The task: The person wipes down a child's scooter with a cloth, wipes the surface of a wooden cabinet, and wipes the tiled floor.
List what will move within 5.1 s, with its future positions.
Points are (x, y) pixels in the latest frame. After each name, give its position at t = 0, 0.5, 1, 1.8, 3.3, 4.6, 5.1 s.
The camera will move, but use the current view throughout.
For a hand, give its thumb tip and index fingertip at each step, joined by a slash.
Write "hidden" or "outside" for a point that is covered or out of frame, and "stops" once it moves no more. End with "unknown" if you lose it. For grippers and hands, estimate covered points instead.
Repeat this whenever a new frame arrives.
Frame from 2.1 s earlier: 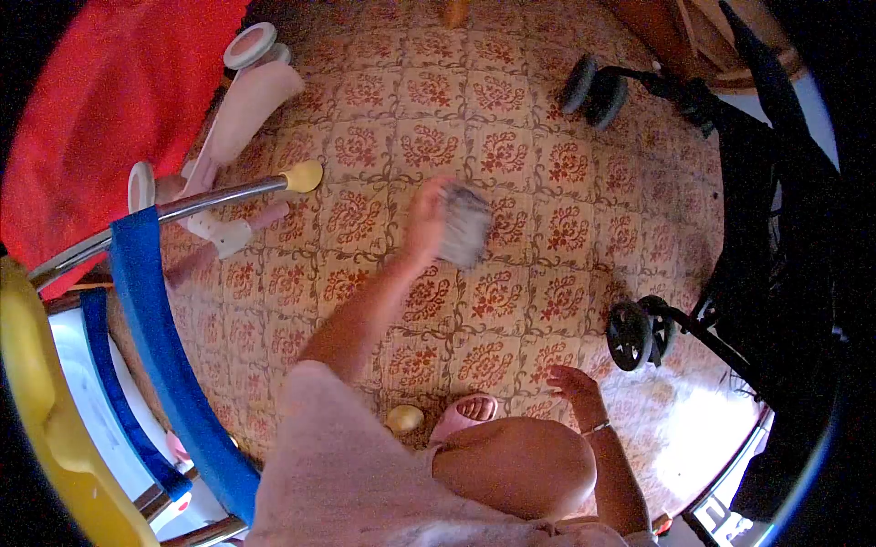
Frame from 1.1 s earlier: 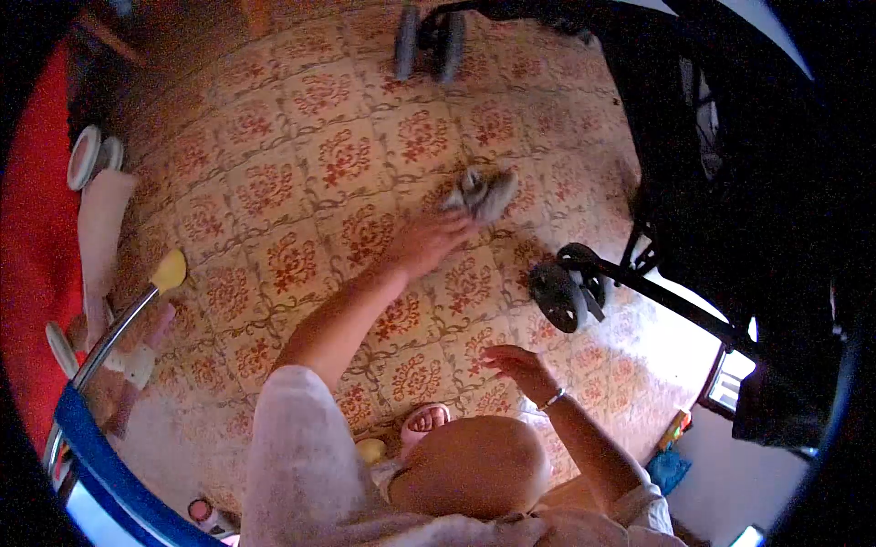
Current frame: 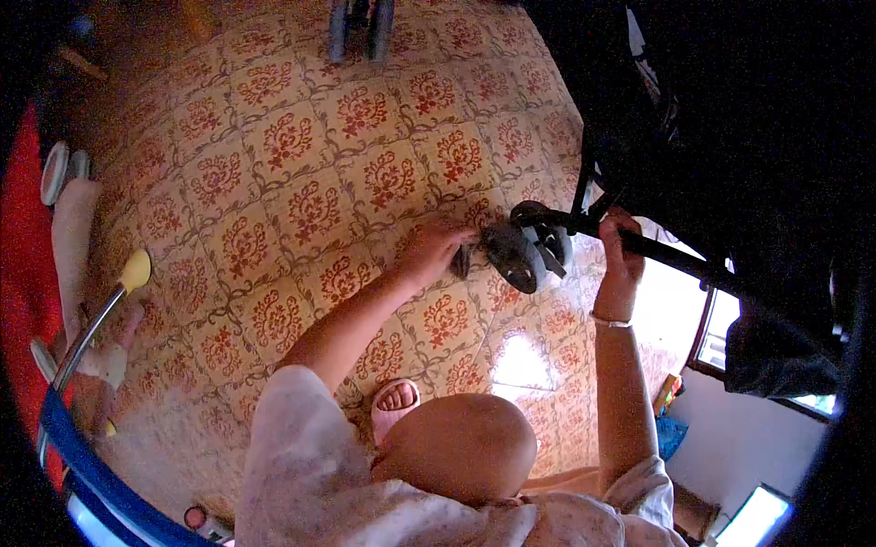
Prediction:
gray cleaning cloth: (461, 256) (273, 168) (382, 258) (332, 260) (211, 48) (478, 307) (482, 284)
black baby stroller: (691, 150) (693, 132) (696, 124) (684, 91) stops
left hand: (459, 237)/(476, 226) (255, 176)/(248, 154) (372, 275)/(381, 253) (309, 251)/(318, 235) (210, 51)/(195, 50) (472, 284)/(476, 275) (477, 295)/(488, 283)
right hand: (602, 228)/(607, 214) (658, 273)/(673, 249) (661, 239)/(658, 220) (553, 266)/(558, 246) (366, 149)/(380, 118) (504, 309)/(501, 283) (524, 359)/(522, 342)

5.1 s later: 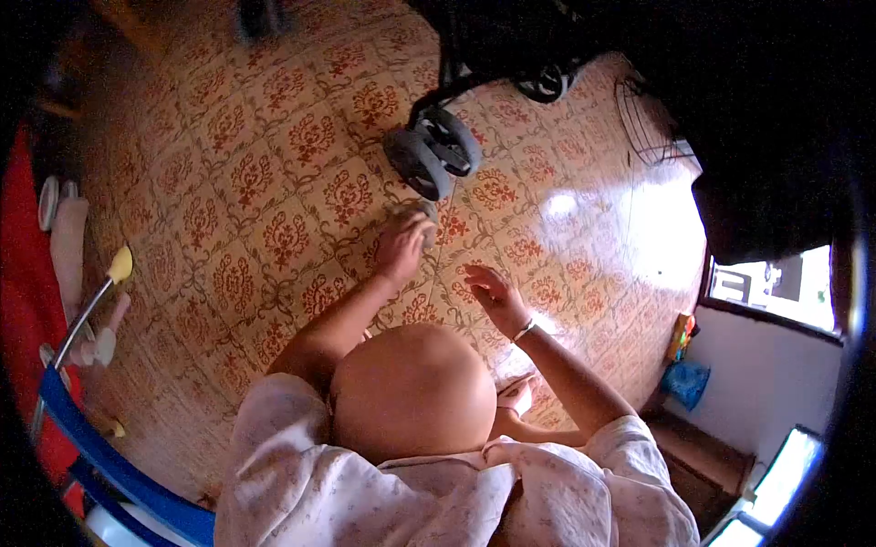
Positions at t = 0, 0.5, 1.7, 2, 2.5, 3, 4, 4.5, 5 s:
gray cleaning cloth: (422, 217) (399, 267) (584, 284) (587, 293) (587, 302) (587, 311) (557, 293) (584, 258) (606, 299)
black baby stroller: (616, 41) (616, 41) outside outside outside outside outside stops
left hand: (420, 229)/(428, 216) (370, 275)/(366, 262) (566, 94)/(526, 29) (555, 56)/(507, 69) (398, 36)/(334, 48) (394, 82)/(344, 83) (337, 272)/(336, 266) (405, 324)/(397, 315) (529, 323)/(502, 309)
right hand: (473, 285)/(467, 267) (379, 300)/(379, 264) (589, 301)/(579, 276) (589, 305)/(582, 288) (589, 302)/(584, 285) (588, 310)/(582, 294) (560, 323)/(546, 312) (578, 284)/(578, 271) (598, 317)/(598, 304)

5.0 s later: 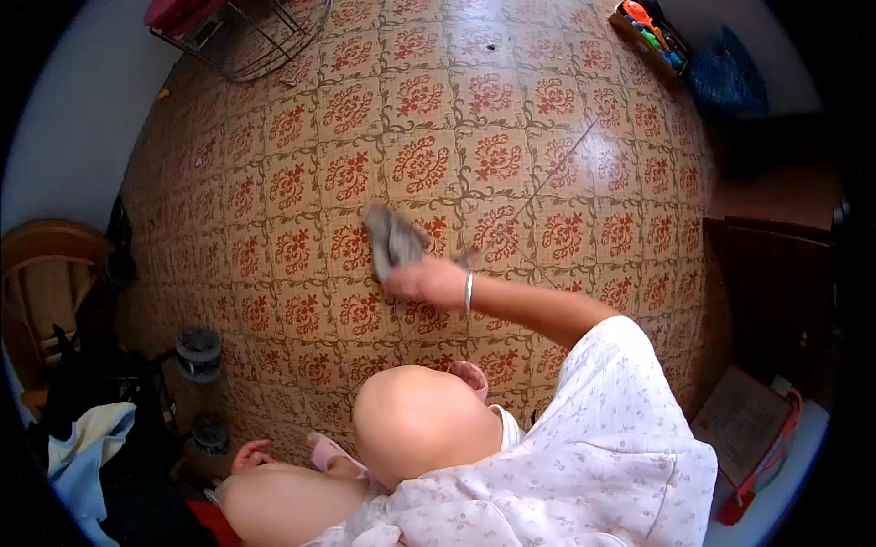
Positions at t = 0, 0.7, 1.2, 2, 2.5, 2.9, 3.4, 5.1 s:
gray cleaning cloth: (396, 245) (357, 203) (294, 277) (295, 262) (195, 269) (156, 333) (185, 264) (335, 107)
left hand: (257, 449)/(262, 438) (181, 347)/(170, 334) (169, 370)/(166, 365) (205, 348)/(203, 340) (171, 273)/(181, 263) (155, 336)/(157, 349) (215, 260)/(201, 249) (228, 273)/(236, 270)
right hand: (407, 277)/(387, 272) (351, 176)/(344, 164) (296, 282)/(289, 268) (283, 239)/(285, 228) (218, 286)/(214, 259) (276, 260)/(278, 251) (257, 263)/(257, 256) (333, 123)/(322, 109)

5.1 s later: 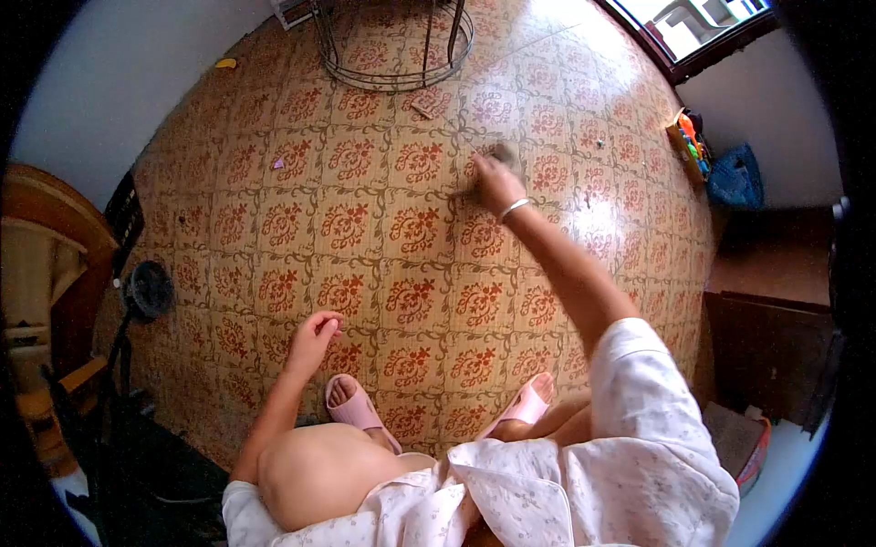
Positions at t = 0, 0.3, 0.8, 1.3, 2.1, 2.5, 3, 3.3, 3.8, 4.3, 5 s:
gray cleaning cloth: (493, 164) (462, 239) (529, 180) (343, 216) (214, 249) (241, 207) (188, 192) (308, 123) (161, 191) (235, 131) (242, 170)
left hand: (332, 316)/(339, 313) (395, 329)/(400, 325) (426, 267)/(419, 253) (350, 199)/(350, 185) (227, 251)/(218, 245) (233, 212)/(238, 210) (191, 205)/(183, 202) (302, 139)/(298, 132) (178, 183)/(174, 185) (232, 151)/(228, 141) (218, 169)/(219, 182)
right hand: (488, 179)/(474, 160) (475, 271)/(454, 261) (526, 199)/(518, 181) (368, 208)/(353, 191) (353, 222)/(346, 219) (344, 216)/(341, 213) (335, 227)/(329, 224) (333, 229)/(329, 225) (350, 231)/(346, 225) (367, 198)/(368, 193) (359, 142)/(363, 129)

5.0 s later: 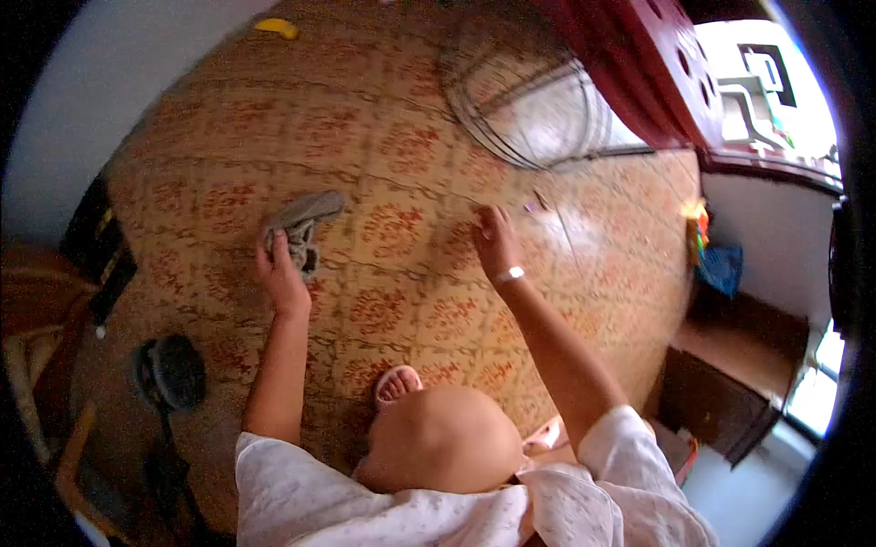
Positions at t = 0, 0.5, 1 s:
gray cleaning cloth: (301, 226) (193, 79) (390, 203)
left hand: (269, 229)/(257, 232) (210, 85)/(198, 75) (367, 200)/(368, 181)
right hand: (462, 211)/(467, 194) (445, 254)/(456, 225) (438, 250)/(440, 236)

